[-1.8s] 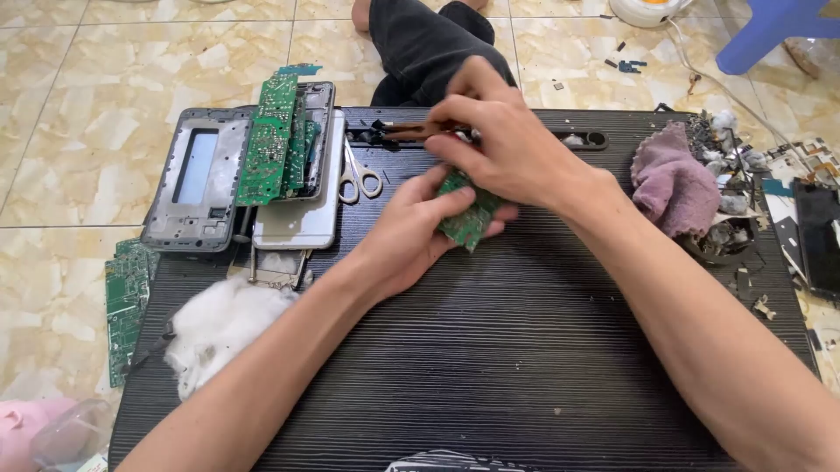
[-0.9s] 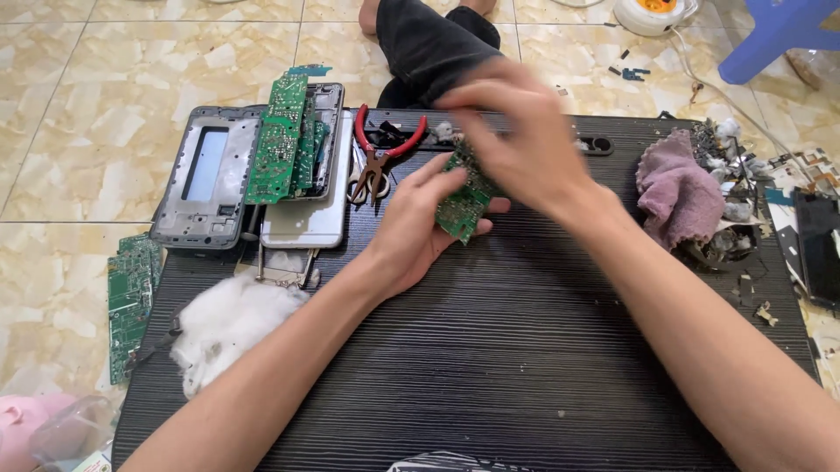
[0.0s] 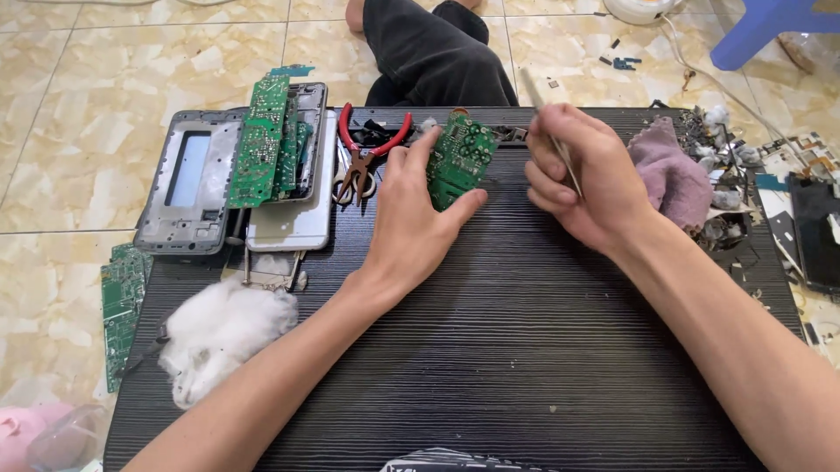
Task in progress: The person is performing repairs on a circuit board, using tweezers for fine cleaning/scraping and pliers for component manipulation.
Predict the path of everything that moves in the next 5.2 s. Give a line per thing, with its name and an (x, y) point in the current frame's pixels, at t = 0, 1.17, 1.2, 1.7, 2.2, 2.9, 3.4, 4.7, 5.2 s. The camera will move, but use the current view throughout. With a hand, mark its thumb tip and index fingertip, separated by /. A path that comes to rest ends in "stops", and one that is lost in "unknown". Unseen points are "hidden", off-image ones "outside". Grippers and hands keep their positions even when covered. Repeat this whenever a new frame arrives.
small green circuit board: (459, 164) (469, 182) (468, 182) (462, 180) (457, 178) (459, 173) (467, 172) (465, 180) (465, 180)
metal tweezers: (551, 134) (551, 141) (551, 141) (546, 148) (540, 153) (546, 150) (551, 139) (546, 147) (548, 146)
left hand: (478, 196)/(436, 131) (478, 187)/(470, 135) (478, 187)/(469, 134) (476, 185)/(455, 119) (467, 175)/(458, 127) (471, 174)/(448, 111) (479, 181)/(457, 101) (479, 186)/(458, 120) (479, 186)/(460, 123)
right hand: (546, 111)/(538, 130) (534, 142)/(537, 139) (532, 143)/(535, 140) (514, 158)/(522, 145) (504, 166)/(511, 150) (515, 164)/(521, 141) (524, 147)/(523, 133) (511, 154)/(514, 153) (513, 153)/(521, 156)

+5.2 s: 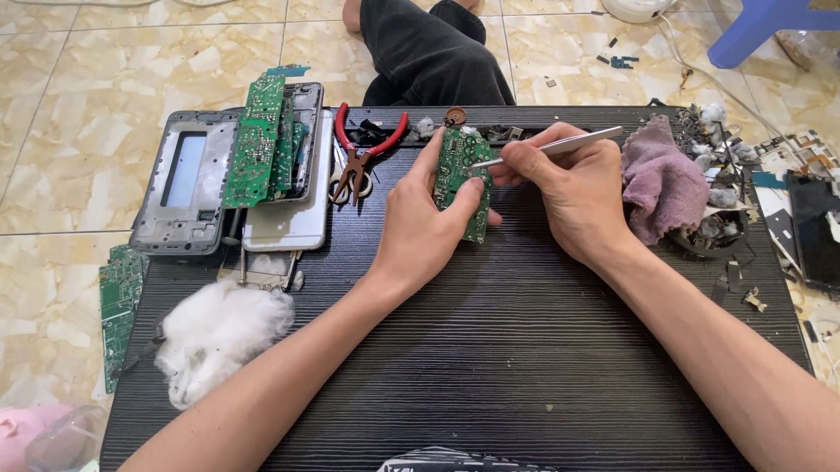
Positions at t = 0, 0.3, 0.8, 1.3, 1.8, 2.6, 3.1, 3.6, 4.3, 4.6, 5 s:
small green circuit board: (463, 182) (463, 183) (459, 182) (461, 181) (455, 181) stops
metal tweezers: (546, 148) (570, 136) (590, 130) (562, 146) (553, 156) (548, 159) (544, 168) (547, 176) (535, 205) (533, 212) (536, 206)
left hand: (477, 188)/(458, 124) (475, 187)/(459, 130) (472, 185)/(444, 132) (471, 187)/(436, 117) (480, 183)/(435, 116) (476, 182)/(429, 125) (475, 184)/(427, 130) (439, 165)/(425, 120) (421, 157)/(425, 115) stops
right hand: (511, 155)/(518, 157) (535, 133)/(540, 136) (544, 119)/(561, 128) (529, 148)/(532, 140) (519, 167)/(521, 150) (513, 171)/(518, 157) (492, 185)/(506, 161) (483, 187)/(493, 170) (485, 187)/(484, 187) (489, 188)/(484, 187) (494, 182)/(485, 189)

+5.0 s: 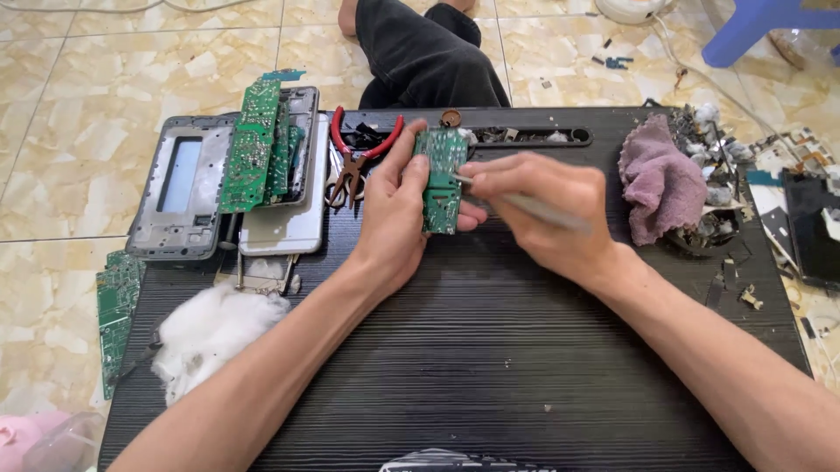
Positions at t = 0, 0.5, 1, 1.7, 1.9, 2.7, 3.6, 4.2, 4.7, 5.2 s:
metal tweezers: (522, 202) (541, 161) (540, 144) (582, 121) (588, 117) (539, 150) (537, 157) stops
left hand: (415, 156)/(418, 116) (412, 153)/(407, 109) (428, 167)/(414, 104) (447, 179)/(414, 103) (449, 179)/(415, 105) (460, 185)/(411, 108) (464, 178)/(419, 111) stops
right hand: (481, 180)/(472, 186) (479, 166)/(492, 150) (498, 143)/(508, 150) (526, 113)/(536, 123) (537, 109)/(556, 121) (499, 162)/(520, 150) (494, 169)/(518, 156) stops

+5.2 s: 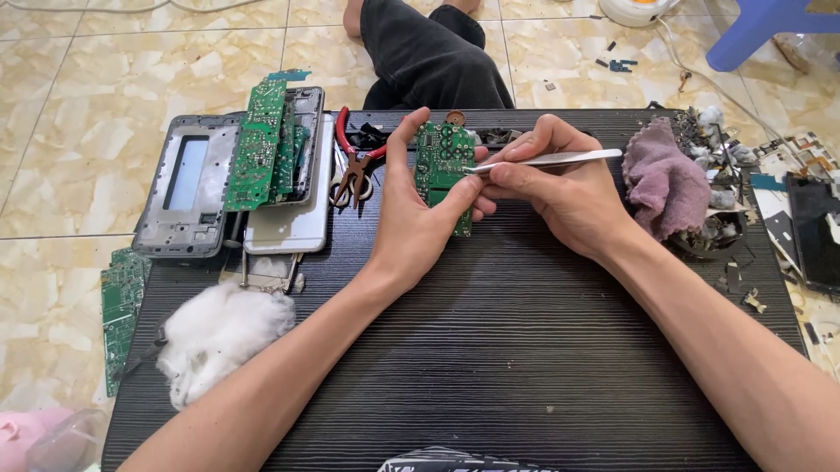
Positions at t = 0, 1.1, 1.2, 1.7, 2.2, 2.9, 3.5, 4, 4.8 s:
right hand: (503, 172)/(529, 161) (504, 169)/(527, 160) (505, 168)/(526, 155) (516, 154)/(530, 146) (501, 175)/(526, 167) (503, 179)/(522, 170) (503, 172)/(524, 167) (507, 171)/(529, 166) (493, 182)/(519, 181)

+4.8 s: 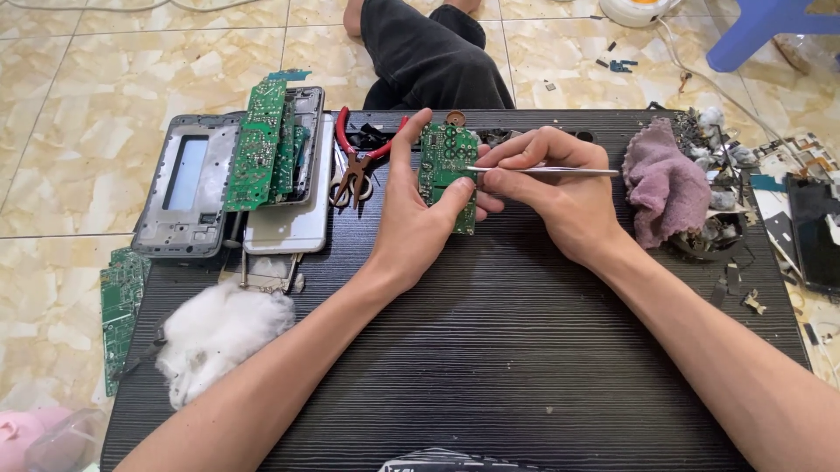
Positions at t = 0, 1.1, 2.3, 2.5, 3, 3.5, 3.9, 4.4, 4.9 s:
metal tweezers: (543, 170) (531, 187) (537, 184) (534, 186) (537, 180) (540, 178) (536, 183) (547, 174) (550, 167)
right hand: (493, 183)/(519, 183) (484, 194)/(507, 195) (486, 187)/(513, 193) (484, 191)/(509, 192) (486, 184)/(514, 191) (491, 181)/(513, 185) (485, 189)/(515, 194) (500, 180)/(520, 184) (504, 173)/(526, 174)

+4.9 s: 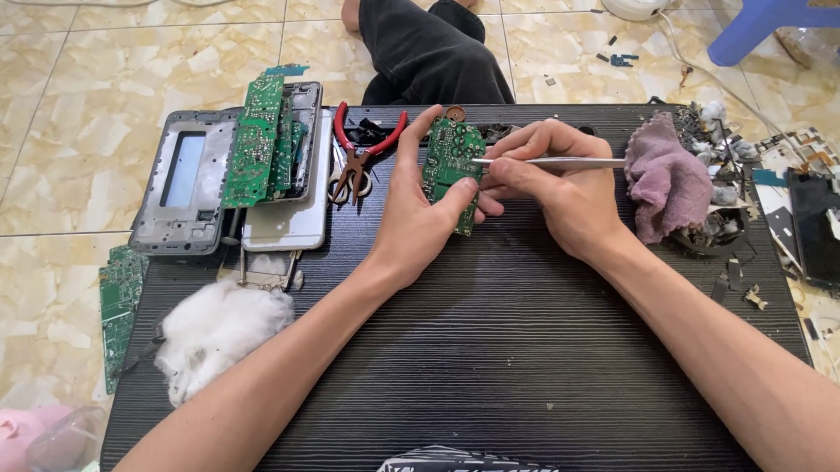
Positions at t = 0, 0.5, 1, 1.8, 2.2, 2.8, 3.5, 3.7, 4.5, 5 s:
metal tweezers: (549, 163) (549, 170) (549, 169) (535, 182) (506, 213) (547, 170) (545, 169) (548, 164) (552, 158) (555, 157)
left hand: (469, 190)/(439, 105) (466, 189)/(439, 109) (464, 186)/(433, 108) (466, 183)/(436, 108) (454, 188)/(426, 105) (465, 186)/(439, 106) (467, 188)/(446, 108) (468, 189)/(448, 105) (469, 195)/(457, 109) (470, 196)/(459, 108)
right hand: (502, 169)/(524, 170) (500, 178)/(523, 181) (497, 180)/(520, 183) (484, 187)/(512, 191) (467, 192)/(481, 197) (505, 173)/(514, 168) (497, 171)/(516, 166) (501, 168)/(518, 163) (512, 160)/(529, 156) (511, 163)/(530, 155)

